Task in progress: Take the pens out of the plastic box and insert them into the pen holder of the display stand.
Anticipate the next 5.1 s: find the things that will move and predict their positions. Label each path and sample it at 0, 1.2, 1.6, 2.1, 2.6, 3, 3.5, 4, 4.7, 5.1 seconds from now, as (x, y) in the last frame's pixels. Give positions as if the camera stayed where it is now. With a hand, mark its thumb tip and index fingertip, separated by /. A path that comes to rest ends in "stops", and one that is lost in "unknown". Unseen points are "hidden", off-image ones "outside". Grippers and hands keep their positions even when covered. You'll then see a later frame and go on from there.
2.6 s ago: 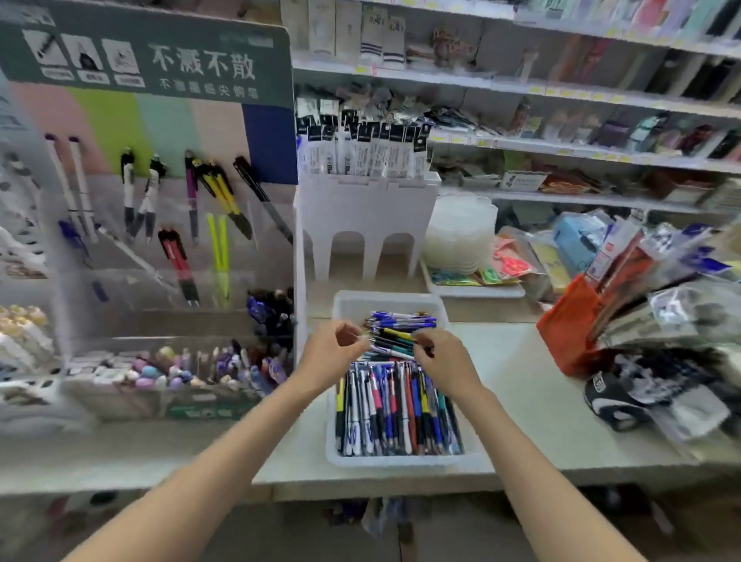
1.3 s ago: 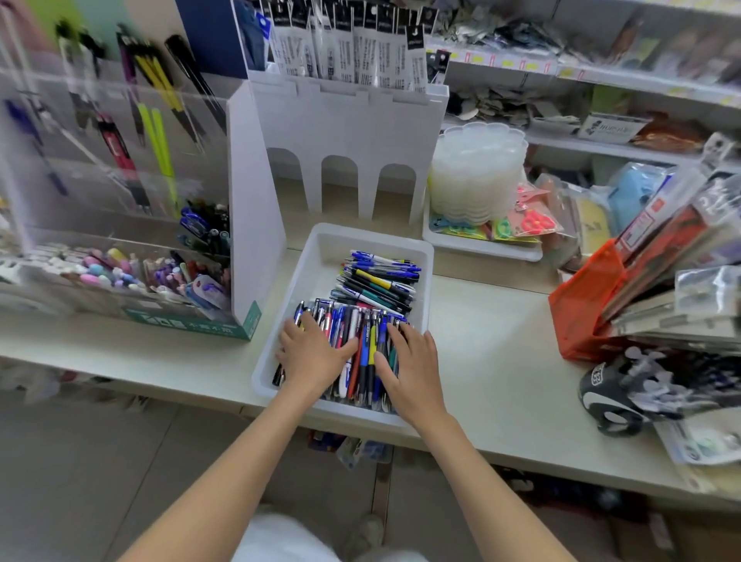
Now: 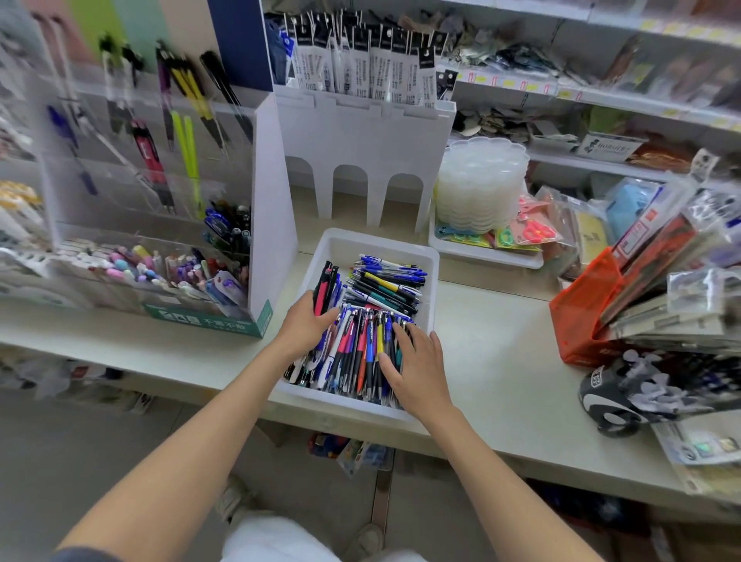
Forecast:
bunch of assorted pens: (317, 313) (53, 128) outside outside (1, 130) outside outside outside outside outside
white pen with blue trim: hidden (101, 117) (20, 88) (29, 141) stops
translucent blue pen: hidden (82, 124) (2, 122) (24, 116) (107, 74) (27, 74) (32, 133) hidden hidden hidden
white pen with black grip: hidden hidden hidden hidden hidden hidden hidden (95, 120) (139, 78) (128, 80)
white pen with blue trim: hidden hidden hidden hidden hidden hidden hidden (59, 129) (76, 111) (66, 105)
pink and black pen: (322, 292) (85, 129) (3, 132) (24, 121) (37, 132) outside outside (18, 115) (25, 95) (21, 90)
left hand: (338, 306)/(330, 303) (124, 137)/(122, 137) (43, 134)/(42, 138) (61, 127)/(65, 127) (68, 135)/(77, 136) outside/(14, 139) outside (45, 118)/(64, 125) (65, 104)/(68, 104) (59, 96)/(69, 97)
right hand: (383, 351)/(395, 323) (158, 86)/(161, 61) (80, 84)/(75, 61) (57, 107)/(70, 76) (148, 66)/(158, 35) (76, 73)/(85, 42) (65, 124)/(63, 100) (68, 73)/(72, 53) (121, 48)/(126, 38) (42, 49)/(53, 41)

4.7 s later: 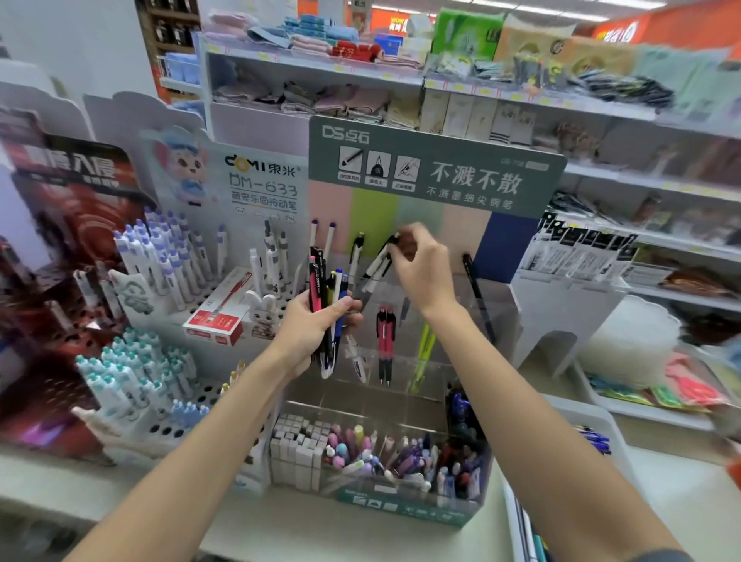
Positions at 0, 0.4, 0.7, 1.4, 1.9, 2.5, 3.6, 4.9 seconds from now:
bunch of assorted pens: (328, 307) (329, 303) (329, 289) (273, 275) (278, 281) (387, 308) (387, 310) (434, 295)
white pen with blue trim: (343, 301) (342, 298) (346, 292) (350, 226) (337, 240) (321, 257) stops
blue pen with black grip: hidden hidden hidden (290, 280) (295, 288) (504, 305) (488, 363) (488, 363)
yellow and black pen: hidden hidden (339, 281) (278, 266) (285, 274) (399, 308) (481, 259) hidden
black pen: hidden hidden hidden hidden hidden hidden (398, 293) (463, 287)
pink and black pen: (315, 293) (319, 292) (320, 279) (258, 264) (264, 273) (385, 300) (387, 295) (433, 291)
left hand: (349, 301)/(351, 300) (357, 298)/(357, 296) (356, 291)/(357, 286) (292, 268)/(299, 263) (298, 275)/(304, 269) (408, 307)/(410, 311) (406, 299)/(415, 301) (455, 294)/(466, 298)
right hand: (392, 249)/(395, 241) (353, 261)/(353, 251) (348, 250)/(346, 248) (369, 191)/(372, 179) (318, 246)/(314, 235) (515, 280)/(520, 270) (509, 219)/(509, 208) (473, 258)/(479, 240)

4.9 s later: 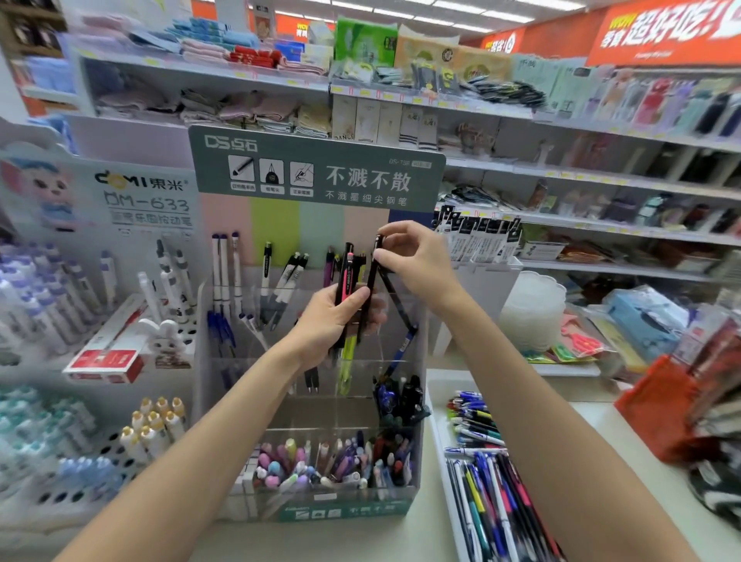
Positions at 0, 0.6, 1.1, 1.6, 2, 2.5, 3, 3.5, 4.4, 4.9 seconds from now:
bunch of assorted pens: (345, 295) (316, 309) (289, 292) (270, 324) (307, 306) hidden hidden hidden hidden hidden
black pen: (370, 284) (392, 278) hidden hidden hidden hidden hidden hidden hidden hidden
pink and black pen: (340, 292) (319, 303) (313, 291) (318, 352) stops
black pen: hidden hidden (296, 285) (276, 327) (316, 309) (417, 250) hidden hidden hidden hidden
black pen: hidden hidden (286, 280) (263, 322) (304, 306) (339, 272) (376, 285) (399, 289) hidden hidden
left hand: (365, 292)/(376, 294) (322, 294)/(328, 305) (298, 289)/(313, 284) (279, 321)/(289, 311) (321, 305)/(335, 302) (346, 273)/(366, 279) (383, 288)/(394, 294) (347, 294)/(353, 290) (494, 451)/(484, 445) (509, 486)/(447, 479)
right hand: (376, 255)/(379, 238) (410, 260)/(401, 235) (328, 262)/(327, 245) (320, 332)/(320, 318) (317, 279)/(315, 260) (423, 228)/(424, 210) (372, 259)/(377, 226) (397, 268)/(400, 244) (548, 458)/(539, 443) (553, 486)/(540, 461)

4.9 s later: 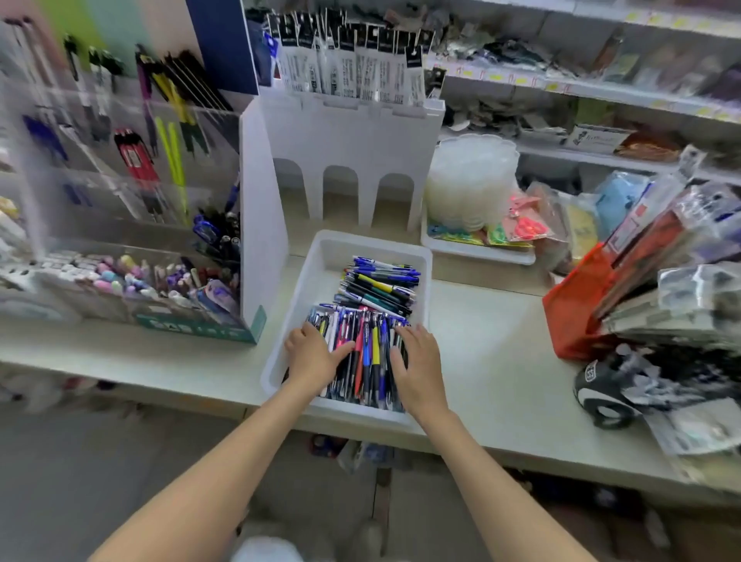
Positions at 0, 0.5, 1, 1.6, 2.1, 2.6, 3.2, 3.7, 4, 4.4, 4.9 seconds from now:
bunch of assorted pens: (313, 345) (311, 349) (316, 339) (306, 295) (215, 199) (51, 162) (61, 159) (27, 122) (8, 99) (0, 95) outside
pink and black pen: hidden hidden hidden (318, 288) (184, 180) outside outside outside stops
white pen with black grip: hidden hidden hidden hidden hidden (73, 167) (83, 156) (53, 81) (62, 141) (30, 93) outside
translucent blue pen: hidden hidden hidden hidden (227, 179) (67, 150) (86, 146) (48, 113) (30, 86) (24, 79) (22, 88)
yellow and black pen: (321, 333) (332, 331) (323, 325) (296, 284) (194, 180) (24, 141) (36, 137) outside outside outside outside
left hand: (353, 339)/(303, 325) (345, 349)/(317, 336) (334, 338)/(317, 335) (326, 295)/(321, 300) (238, 187)/(248, 186) (67, 152)/(87, 160) (75, 148)/(97, 154) (43, 109)/(63, 118) (28, 83)/(52, 87) (25, 87)/(44, 88) (24, 100)/(29, 107)
right hand: (394, 346)/(397, 325) (393, 349)/(396, 328) (389, 351)/(396, 329) (374, 309)/(370, 287) (233, 175)/(238, 135) (120, 104)/(122, 70) (62, 124)/(80, 111) (73, 71)/(83, 71) (65, 144)/(68, 71) (41, 128)/(30, 41) (47, 7)/outside

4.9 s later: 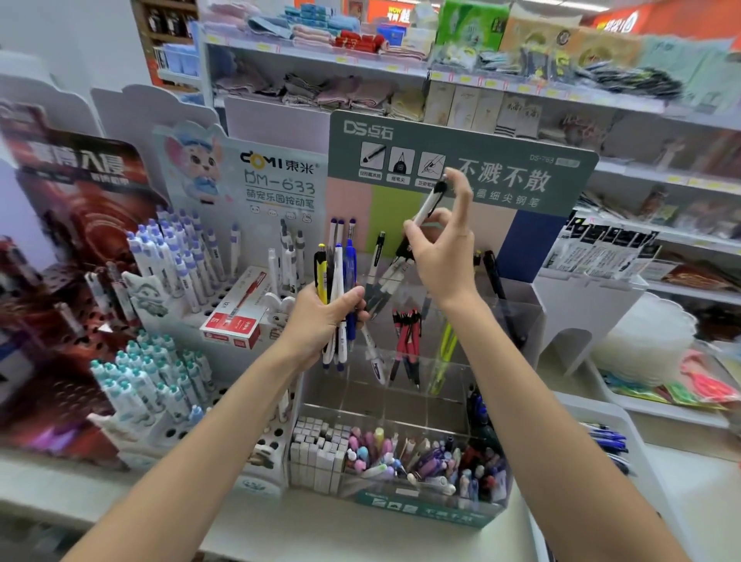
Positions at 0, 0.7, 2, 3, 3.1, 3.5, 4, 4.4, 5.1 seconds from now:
bunch of assorted pens: (337, 301) (347, 311) (299, 334) (312, 326) (316, 311) (307, 284) (318, 282) (304, 285) (338, 256)
white pen with black grip: (424, 216) hidden (399, 274) hidden hidden hidden hidden hidden hidden
translucent blue pen: (351, 278) (366, 297) (340, 332) stops
translucent blue pen: hidden (353, 315) (320, 338) (325, 332) stops
white pen with blue trim: hidden hidden (312, 331) (329, 327) (337, 297) (375, 207) (359, 234) (347, 252) (347, 252)
white pen with blue trim: hidden hidden hidden (320, 335) (326, 321) (317, 290) (331, 289) (384, 205) (356, 237)
black pen: hidden hidden hidden hidden hidden (304, 287) (318, 276) (313, 286) (351, 260)
yellow and black pen: (322, 280) (335, 291) (281, 320) (296, 308) (303, 293) (293, 264) (304, 259) (295, 264) (321, 234)
left hand: (359, 291)/(358, 295) (377, 303)/(374, 304) (328, 321)/(332, 323) (335, 311)/(342, 317) (342, 295)/(349, 299) (327, 271)/(336, 263) (342, 266)/(350, 274) (332, 267)/(342, 263) (349, 232)/(369, 230)
right hand: (410, 224)/(446, 174) (367, 273)/(369, 243) (324, 306)/(326, 281) (319, 292)/(314, 261) (330, 275)/(336, 236) (386, 179)/(400, 165) (325, 240)/(325, 220) (412, 163)/(416, 154) (380, 272)/(379, 258)

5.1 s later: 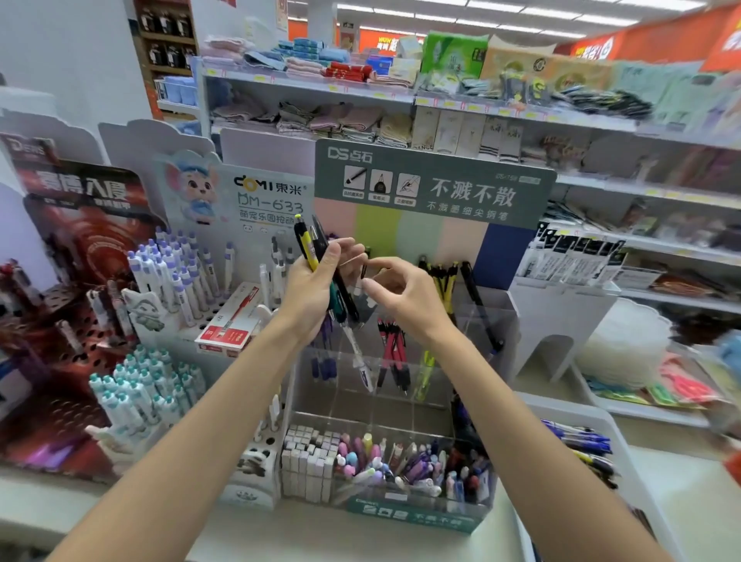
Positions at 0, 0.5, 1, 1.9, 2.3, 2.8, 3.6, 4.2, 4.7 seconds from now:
bunch of assorted pens: (325, 269) (394, 289) (437, 308) hidden hidden hidden hidden hidden hidden
white pen with blue trim: (343, 252) (328, 270) (328, 270) hidden hidden hidden hidden hidden hidden
black pen: (337, 272) (490, 247) (503, 277) hidden hidden hidden (484, 298) (484, 298) hidden
teal and black pen: (332, 295) (398, 317) (446, 319) (417, 276) (436, 248) (477, 303) (317, 392) hidden hidden
yellow and black pen: (309, 249) (393, 269) (429, 291) (359, 281) (343, 294) (366, 310) (263, 343) (364, 340) (452, 280)
left hand: (335, 247)/(354, 245) (411, 266)/(420, 280) (458, 298)/(467, 294) (382, 271)/(388, 285) (340, 291)/(352, 299) (367, 309)/(368, 307) (269, 346)/(271, 341) (369, 334)/(372, 327) (373, 314)/(374, 308)
right hand: (364, 283)/(364, 271) (526, 243)/(522, 236) (504, 263)/(505, 244) (448, 282)/(440, 271) (462, 232)/(464, 216) (498, 278)/(508, 264) (317, 384)/(319, 364) (361, 317)/(366, 285) (457, 259)/(462, 248)

